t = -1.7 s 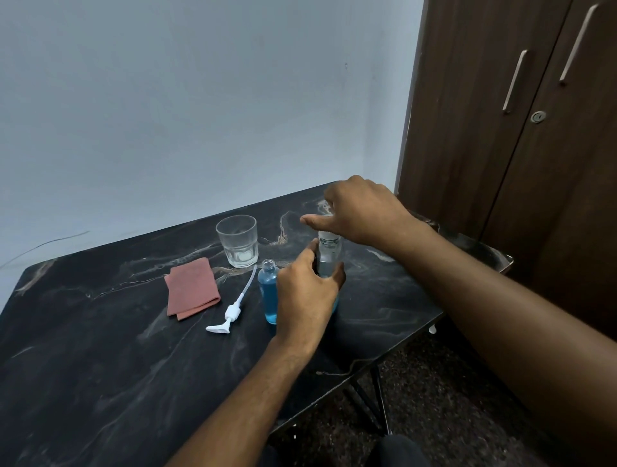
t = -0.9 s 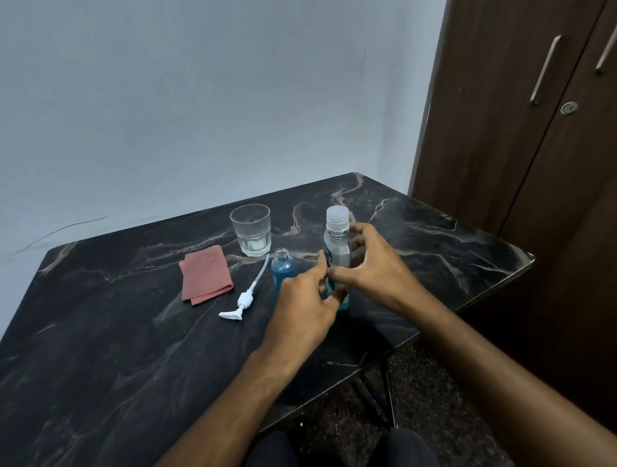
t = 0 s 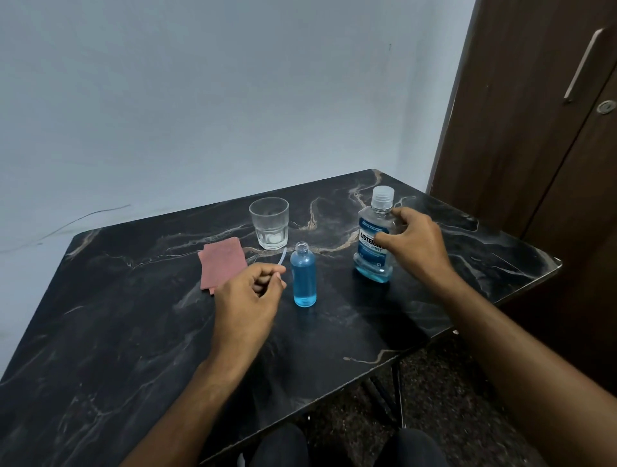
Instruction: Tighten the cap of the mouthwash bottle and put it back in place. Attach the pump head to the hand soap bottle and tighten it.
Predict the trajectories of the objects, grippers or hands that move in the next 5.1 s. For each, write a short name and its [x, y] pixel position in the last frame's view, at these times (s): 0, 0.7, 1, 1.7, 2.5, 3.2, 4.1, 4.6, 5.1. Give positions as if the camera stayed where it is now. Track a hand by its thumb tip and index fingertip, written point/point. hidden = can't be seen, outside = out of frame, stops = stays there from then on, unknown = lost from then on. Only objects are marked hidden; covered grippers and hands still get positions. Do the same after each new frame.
Listerine mouthwash bottle: [376, 241] [360, 239] stops
white pump head with tube: [280, 262] [280, 262] [271, 271] [265, 201] [328, 163] [303, 228] [306, 240] [306, 240] [309, 232]
left hand: [277, 275]/[285, 266] [239, 272]/[253, 258] [233, 272]/[250, 257] [227, 271]/[233, 253] [317, 278]/[300, 255] [318, 278]/[304, 261] [324, 279]/[300, 265] [320, 281]/[307, 268] [327, 277]/[301, 260]
right hand: [376, 235]/[389, 208] [275, 306]/[261, 295] [258, 302]/[242, 284] [260, 213]/[265, 199] [318, 163]/[322, 166] [300, 230]/[300, 234] [300, 246]/[301, 247] [299, 246]/[301, 239] [290, 239]/[310, 235]

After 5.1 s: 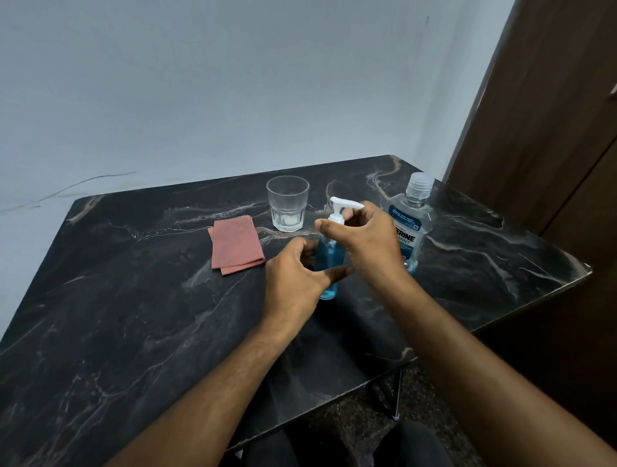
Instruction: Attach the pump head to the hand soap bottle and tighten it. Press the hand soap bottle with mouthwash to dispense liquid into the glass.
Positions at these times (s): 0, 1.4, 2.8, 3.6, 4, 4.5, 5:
Listerine mouthwash bottle: [409, 226] [409, 226] [409, 226] [409, 226] [409, 226] [398, 216] [371, 180]
white pump head with tube: [336, 217] [328, 213] [320, 219] [329, 227] stops
left hand: [353, 266]/[324, 246] [350, 260]/[325, 228] [337, 263]/[310, 238] [343, 271]/[319, 242] [357, 277]/[318, 226] stops
right hand: [316, 223]/[338, 220] [331, 219]/[323, 211] [311, 225]/[311, 218] [315, 238]/[321, 219] [409, 214]/[438, 193] [390, 212]/[404, 194] [372, 180]/[376, 162]

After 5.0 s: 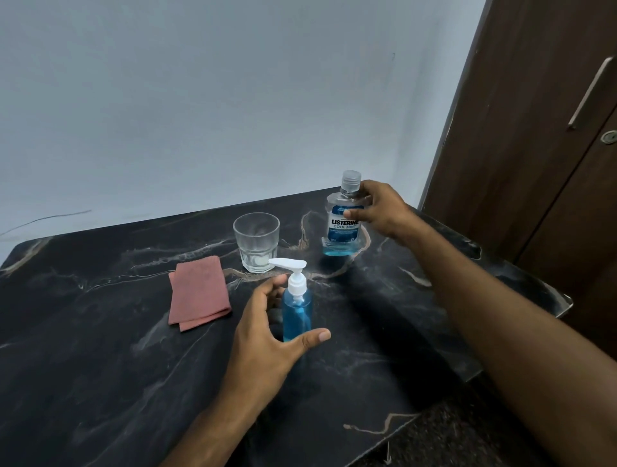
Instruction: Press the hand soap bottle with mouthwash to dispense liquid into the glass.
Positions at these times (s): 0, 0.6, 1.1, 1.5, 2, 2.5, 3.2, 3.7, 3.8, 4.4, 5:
white pump head with tube: [297, 281] [297, 281] [297, 281] [297, 281] [299, 280] [333, 254] [342, 272] [336, 285] stops
small clear soap bottle with blue liquid: [297, 317] [297, 317] [297, 317] [297, 317] [299, 318] [330, 302] [353, 305] [347, 313] [348, 315] [346, 313] [343, 313]
clear drinking glass: [256, 242] [256, 242] [256, 242] [256, 242] [256, 242] [265, 244] [285, 300] stops
left hand: [329, 339]/[288, 276] [332, 342]/[283, 271] [288, 301]/[262, 269] [265, 296]/[251, 274] [277, 252]/[214, 227] [290, 257]/[256, 235] [297, 338]/[275, 271] [295, 339]/[271, 274] [296, 340]/[271, 274] [300, 341]/[274, 275] [301, 338]/[273, 273]
right hand: [346, 216]/[349, 196] [343, 224]/[340, 198] [351, 237]/[330, 223] [281, 330]/[290, 271] [274, 328]/[296, 280] [308, 297]/[335, 244] [333, 326]/[335, 239] [327, 327]/[321, 255] [329, 330]/[321, 261] [327, 327]/[318, 254] [328, 325]/[316, 254]

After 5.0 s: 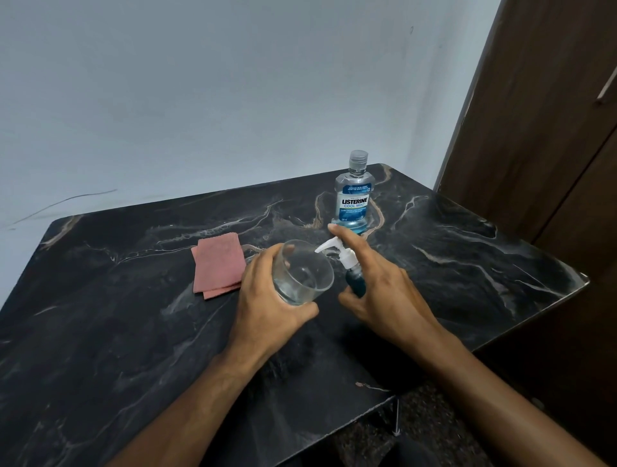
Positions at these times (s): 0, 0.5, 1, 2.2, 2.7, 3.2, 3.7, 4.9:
right hand: [342, 293]/[332, 225] [344, 294]/[333, 223] [343, 295]/[329, 234] [340, 301]/[324, 234] [342, 300]/[328, 244] stops

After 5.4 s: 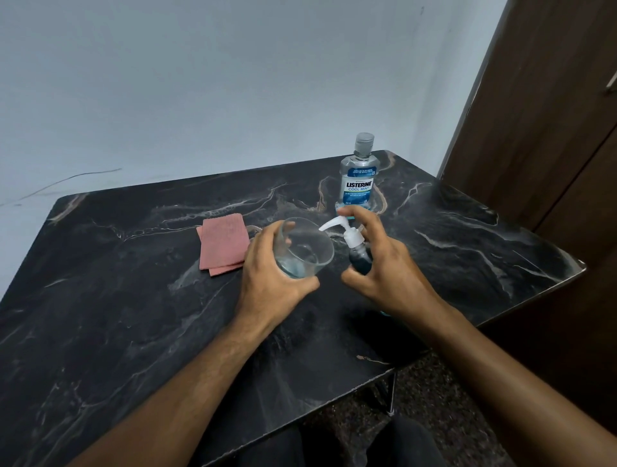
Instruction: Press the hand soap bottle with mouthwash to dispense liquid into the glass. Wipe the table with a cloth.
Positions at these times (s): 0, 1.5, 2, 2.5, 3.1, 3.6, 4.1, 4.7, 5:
white pump head with tube: [352, 235] [314, 169] stops
small clear soap bottle with blue liquid: [362, 262] [312, 200] stops
clear drinking glass: [303, 248] [273, 205] stops
folded pink cloth: [224, 244] [224, 244] [207, 249] [235, 267] [358, 264] [373, 253] [383, 253] [389, 280] [348, 293]
left hand: [317, 278]/[290, 223] [296, 224]/[255, 191] [201, 228]/[198, 208] [214, 251]/[204, 219] [332, 267]/[323, 241] [303, 263]/[284, 240] [302, 267]/[282, 240] [334, 269]/[317, 244] [346, 285]/[330, 259]
right hand: [345, 273]/[339, 211] [297, 201]/[322, 156] [216, 251]/[211, 253] [230, 299]/[226, 271] [350, 276]/[354, 261] [347, 268]/[363, 239] [375, 268]/[376, 246] [386, 301]/[382, 271] [328, 330]/[328, 291]

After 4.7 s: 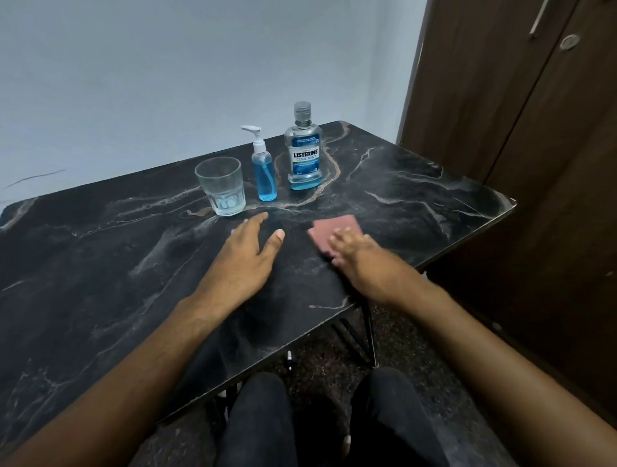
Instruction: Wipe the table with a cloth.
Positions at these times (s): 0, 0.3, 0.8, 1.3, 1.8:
folded pink cloth: [335, 237] [295, 252] [293, 221] [212, 242] [174, 227]
left hand: [280, 232]/[266, 213] [294, 246]/[280, 225] [237, 249]/[230, 227] [144, 243]/[144, 224] [146, 258]/[144, 235]
right hand: [336, 256]/[332, 231] [282, 288]/[281, 255] [277, 241]/[287, 219] [221, 220]/[206, 233] [160, 252]/[162, 233]

